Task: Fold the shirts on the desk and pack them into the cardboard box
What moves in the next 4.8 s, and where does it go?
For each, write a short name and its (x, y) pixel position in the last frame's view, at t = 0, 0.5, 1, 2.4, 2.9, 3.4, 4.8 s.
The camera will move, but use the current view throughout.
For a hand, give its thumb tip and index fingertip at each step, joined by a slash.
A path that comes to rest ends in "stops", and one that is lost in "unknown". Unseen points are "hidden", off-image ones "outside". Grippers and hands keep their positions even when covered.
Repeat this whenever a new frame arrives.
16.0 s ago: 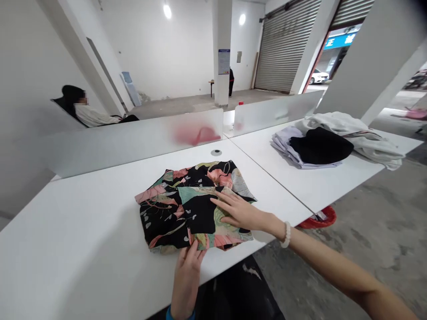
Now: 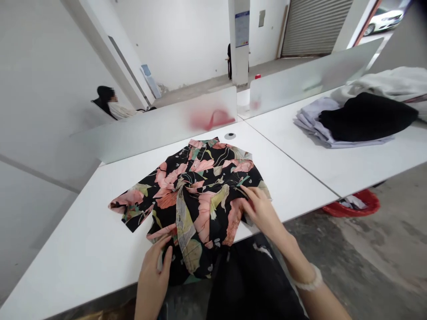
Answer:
black floral shirt: (198, 197) (199, 197) (197, 195) (199, 198) (198, 205) (203, 204) (205, 189)
left hand: (172, 248)/(171, 239) (174, 248)/(172, 234) (190, 248)/(187, 237) (197, 227)/(192, 210) (179, 255)/(180, 234) unknown
right hand: (245, 200)/(239, 191) (261, 243)/(246, 239) (230, 192)/(231, 183) (359, 154)/(368, 148) (202, 161)/(203, 155) (203, 151)/(206, 145) (208, 143)/(208, 139)

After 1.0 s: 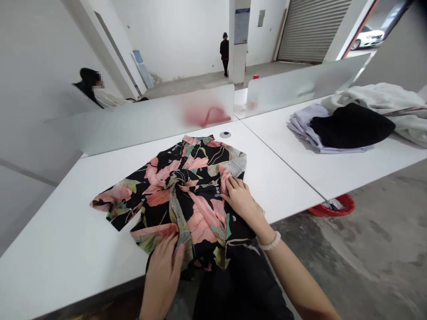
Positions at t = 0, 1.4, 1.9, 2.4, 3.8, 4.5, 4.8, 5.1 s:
black floral shirt: (190, 194) (192, 197) (190, 203) (195, 202) (199, 187) stops
left hand: (181, 249)/(178, 237) (189, 227)/(184, 209) (169, 255)/(171, 234) unknown
right hand: (224, 192)/(225, 182) (348, 161)/(355, 155) (196, 159)/(197, 152) (197, 148)/(201, 142) (202, 140)/(203, 136) (240, 213)/(237, 194) (246, 194)/(241, 197) (253, 182)/(244, 190)

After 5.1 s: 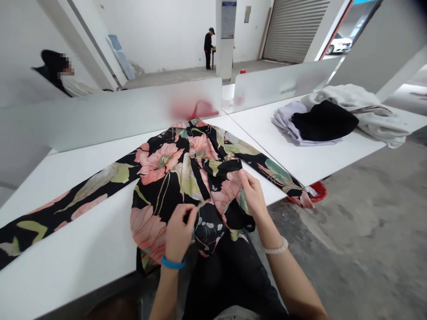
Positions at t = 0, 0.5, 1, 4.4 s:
black floral shirt: (187, 182) (190, 178) (190, 181) (194, 189)
left hand: (195, 208)/(195, 209) (187, 214)/(190, 210) (173, 217)/(172, 201) (173, 211)/(170, 201)
right hand: (240, 171)/(232, 180) (212, 224)/(203, 217) (245, 227)/(240, 212) (214, 152)/(214, 145)

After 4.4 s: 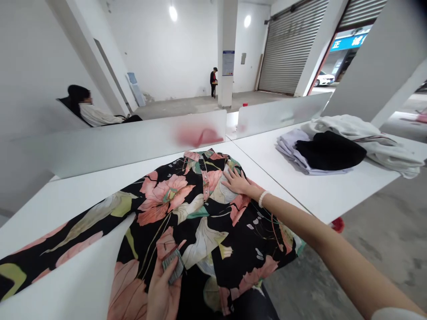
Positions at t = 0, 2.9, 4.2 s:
black floral shirt: (200, 227) (209, 212) (205, 206)
left hand: (176, 257)/(173, 242) (169, 193)/(169, 188) (170, 185)/(170, 178)
right hand: (222, 182)/(222, 175) (210, 195)/(201, 195) (228, 165)/(230, 158)

